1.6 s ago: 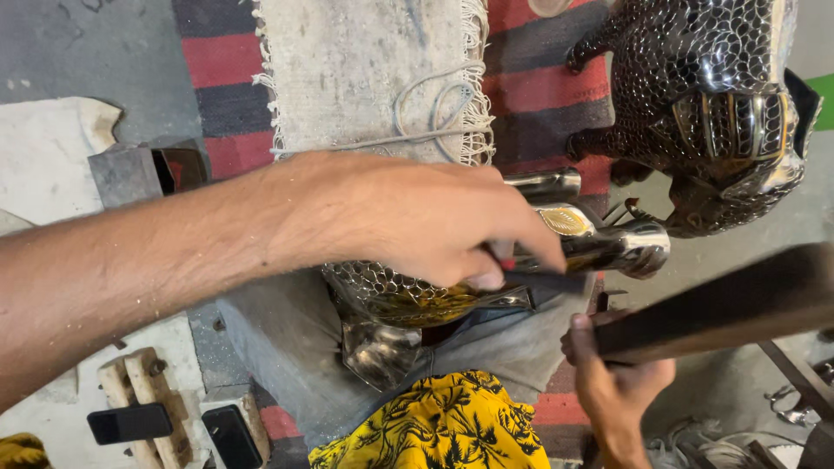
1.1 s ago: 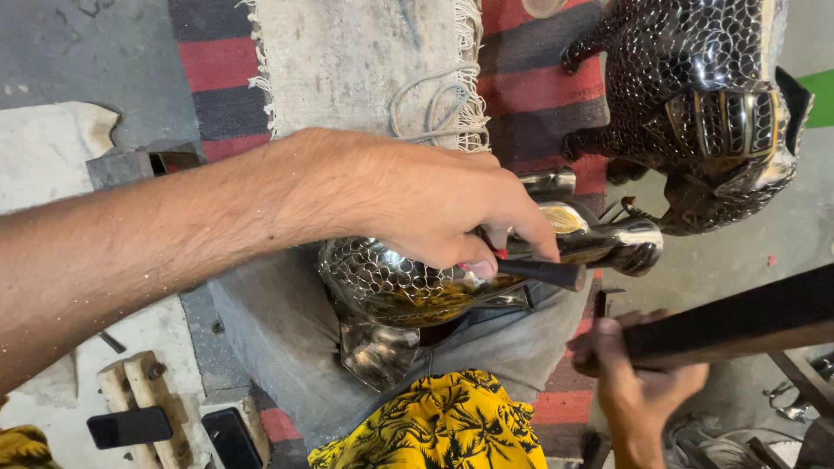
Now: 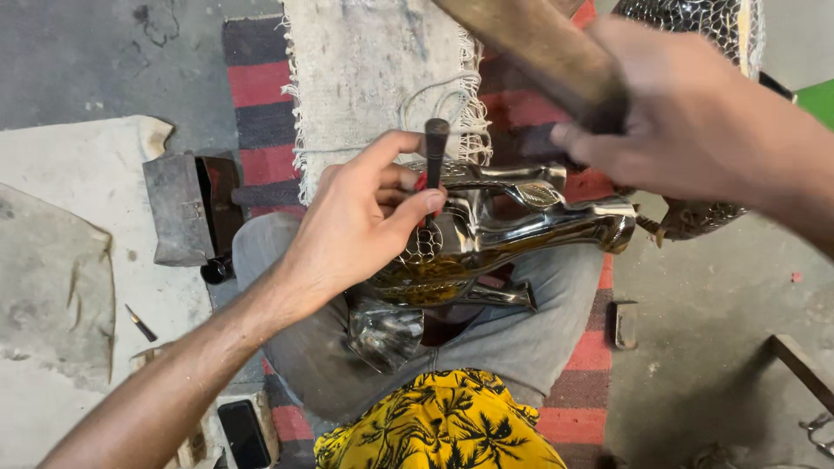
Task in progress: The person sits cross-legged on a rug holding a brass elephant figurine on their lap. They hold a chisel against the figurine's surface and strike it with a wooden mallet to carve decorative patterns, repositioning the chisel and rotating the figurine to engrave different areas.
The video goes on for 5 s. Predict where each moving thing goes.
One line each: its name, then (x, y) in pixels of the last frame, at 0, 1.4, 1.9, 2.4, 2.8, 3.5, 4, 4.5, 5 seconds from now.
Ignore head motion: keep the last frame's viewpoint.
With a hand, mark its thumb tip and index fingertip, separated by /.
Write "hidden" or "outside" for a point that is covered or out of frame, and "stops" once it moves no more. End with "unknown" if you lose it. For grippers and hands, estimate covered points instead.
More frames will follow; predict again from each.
brass elephant figurine with long raised trunk: (427, 241) (427, 241) (427, 241) (427, 241) (427, 241) (421, 230) (433, 221) (471, 230) (460, 237)
dark steel chisel: (434, 163) (445, 159) (410, 158) (325, 228) (326, 281) (383, 328) (335, 293) (404, 324) (506, 390)
wooden mallet stick: (541, 55) (547, 58) (453, 98) (634, 93) (628, 348) (558, 412) stops
left hand: (439, 199)/(438, 153) (438, 194)/(449, 143) (424, 188)/(406, 142) (353, 238)/(329, 216) (349, 294)/(329, 273) (401, 319)/(387, 313) (362, 289)/(339, 281) (409, 317)/(403, 305) (464, 414)/(462, 392)
right hand: (559, 134)/(586, 71) (584, 147)/(601, 86) (554, 150)/(548, 69) (643, 184)/(695, 127) (621, 320)/(637, 326) (480, 291)/(498, 262) (471, 331)/(495, 310) (495, 345)/(510, 311) (478, 397)/(446, 371)

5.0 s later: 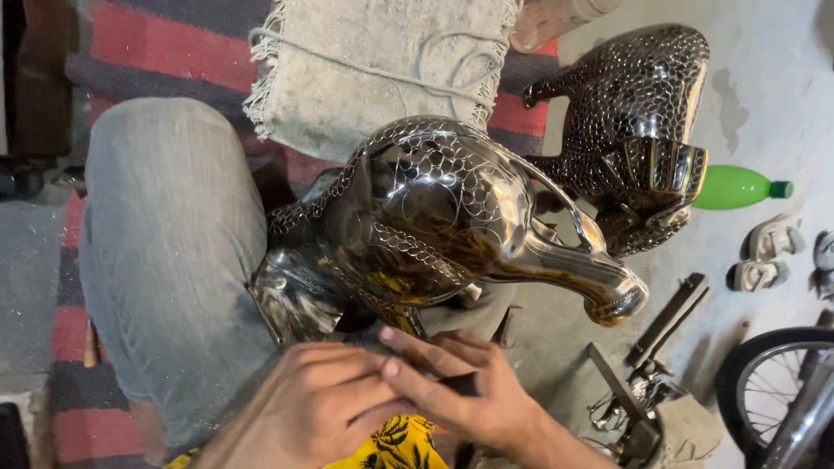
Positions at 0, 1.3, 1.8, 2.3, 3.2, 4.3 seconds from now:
dark steel chisel: (450, 386) (599, 247) (572, 222) (570, 232) (570, 239) (636, 288)
left hand: (395, 413)/(399, 388) (350, 310)/(343, 301) (351, 318)/(343, 317) (353, 321)/(342, 322) (348, 324)/(339, 321) (352, 305)/(334, 300)
right hand: (409, 393)/(392, 364) (521, 250)/(538, 241) (502, 243)/(504, 224) (500, 227)/(489, 216) (518, 256)/(503, 238) (559, 291)/(580, 282)

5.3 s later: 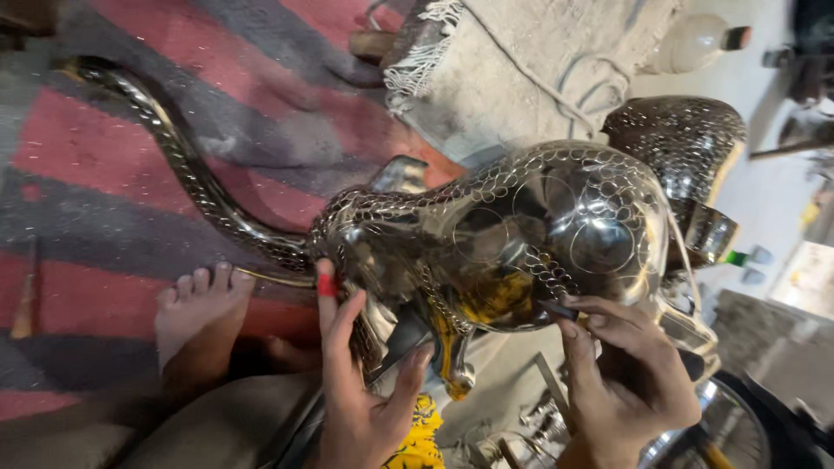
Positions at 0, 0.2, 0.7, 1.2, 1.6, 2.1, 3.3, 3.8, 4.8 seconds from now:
brass elephant figurine with long raised trunk: (502, 241) (509, 244) (505, 248) (487, 249) (486, 254) (487, 253) (504, 258) (522, 255) (548, 265)
dark steel chisel: (593, 326) (605, 327) (611, 316) (612, 189) (589, 173) (592, 173) outside (551, 298) (558, 305)
left hand: (422, 355)/(361, 289) (429, 362)/(377, 302) (437, 373)/(391, 317) (443, 375)/(398, 322) (452, 382)/(402, 329) (453, 384)/(407, 331) (446, 385)/(399, 348) (474, 402)/(427, 353) (501, 417)/(466, 371)
right hand: (569, 315)/(598, 320) (585, 318)/(613, 325) (586, 306)/(618, 308) (554, 227)/(552, 227) (548, 218)/(546, 212) (569, 211)/(562, 229) (827, 260)/(815, 237) (527, 298)/(556, 288) (521, 286)/(540, 285)

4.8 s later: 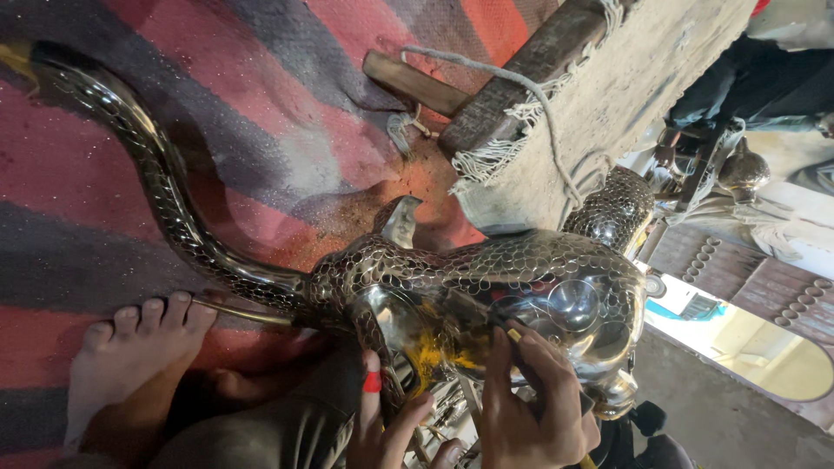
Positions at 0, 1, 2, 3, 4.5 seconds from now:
brass elephant figurine with long raised trunk: (502, 300) (500, 295) (489, 278) (494, 280) (504, 284)
dark steel chisel: (534, 358) (513, 369) (536, 362) (551, 381) (462, 371)
left hand: (449, 438)/(422, 396) (441, 436)/(412, 391) (381, 391)/(343, 334) (385, 399)/(350, 343) (395, 437)/(342, 348)
right hand: (499, 334)/(522, 340) (476, 362)/(500, 367) (503, 338)/(536, 351) (514, 344)/(536, 363) (448, 360)/(474, 387)

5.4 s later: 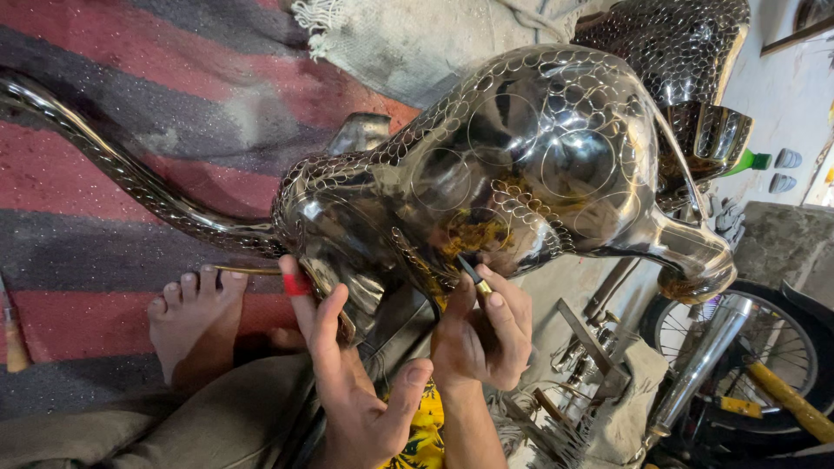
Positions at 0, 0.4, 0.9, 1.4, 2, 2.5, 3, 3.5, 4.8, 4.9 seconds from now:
brass elephant figurine with long raised trunk: (495, 169) (489, 169) (455, 158) (447, 159) (441, 162) stops
dark steel chisel: (483, 288) (547, 306) (516, 280) (508, 288) (511, 290) (518, 297) (515, 300) (512, 303) (384, 391) (382, 380)
left hand: (420, 362)/(334, 282) (395, 337)/(314, 274) (356, 363)/(259, 283) (354, 372)/(264, 293) (348, 375)/(254, 295) (352, 373)/(255, 294) (349, 371)/(254, 288) (348, 368)/(254, 287) (355, 391)/(367, 372) (366, 389)/(379, 367)
right hand: (468, 279)/(500, 299) (522, 285)/(558, 299) (486, 265)/(526, 274) (474, 265)/(514, 275) (481, 267)/(520, 281) (485, 266)/(518, 281) (479, 266)/(512, 284) (472, 268)/(510, 288) (346, 395)/(348, 382) (343, 390)/(356, 381)

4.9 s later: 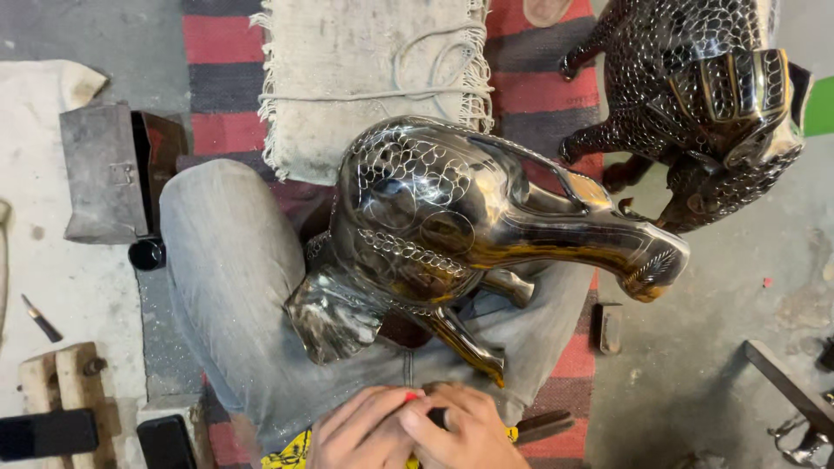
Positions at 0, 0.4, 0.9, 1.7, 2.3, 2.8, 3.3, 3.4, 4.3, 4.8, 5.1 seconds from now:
brass elephant figurine with long raised trunk: (420, 219) (420, 219) (433, 212) (421, 219) (413, 234) (419, 245) stops
dark steel chisel: (434, 417) (312, 325) (286, 297) (277, 280) (259, 238) (271, 277) (426, 184) (453, 172) (578, 271) (493, 222) (462, 216)
wooden mallet stick: (543, 426) (543, 426) (543, 426) (543, 426) (543, 426) (543, 426) (543, 426) (500, 400) outside (812, 198) (708, 167)
left hand: (412, 422)/(415, 400) (326, 324)/(312, 305) (293, 301)/(289, 283) (234, 250)/(268, 237) (227, 193)/(272, 187) (278, 284)/(282, 265) (434, 223)/(438, 171) (462, 215)/(469, 159) (524, 275)/(604, 262) (497, 244)/(511, 184) (474, 236)/(465, 194)
right hand: (411, 426)/(410, 415) (663, 259)/(711, 251) (571, 258)/(582, 152) (567, 239)/(557, 179) (556, 311)/(576, 264) (661, 294)/(651, 297) (545, 415)/(567, 413) (549, 417)/(567, 412) outside outside outside

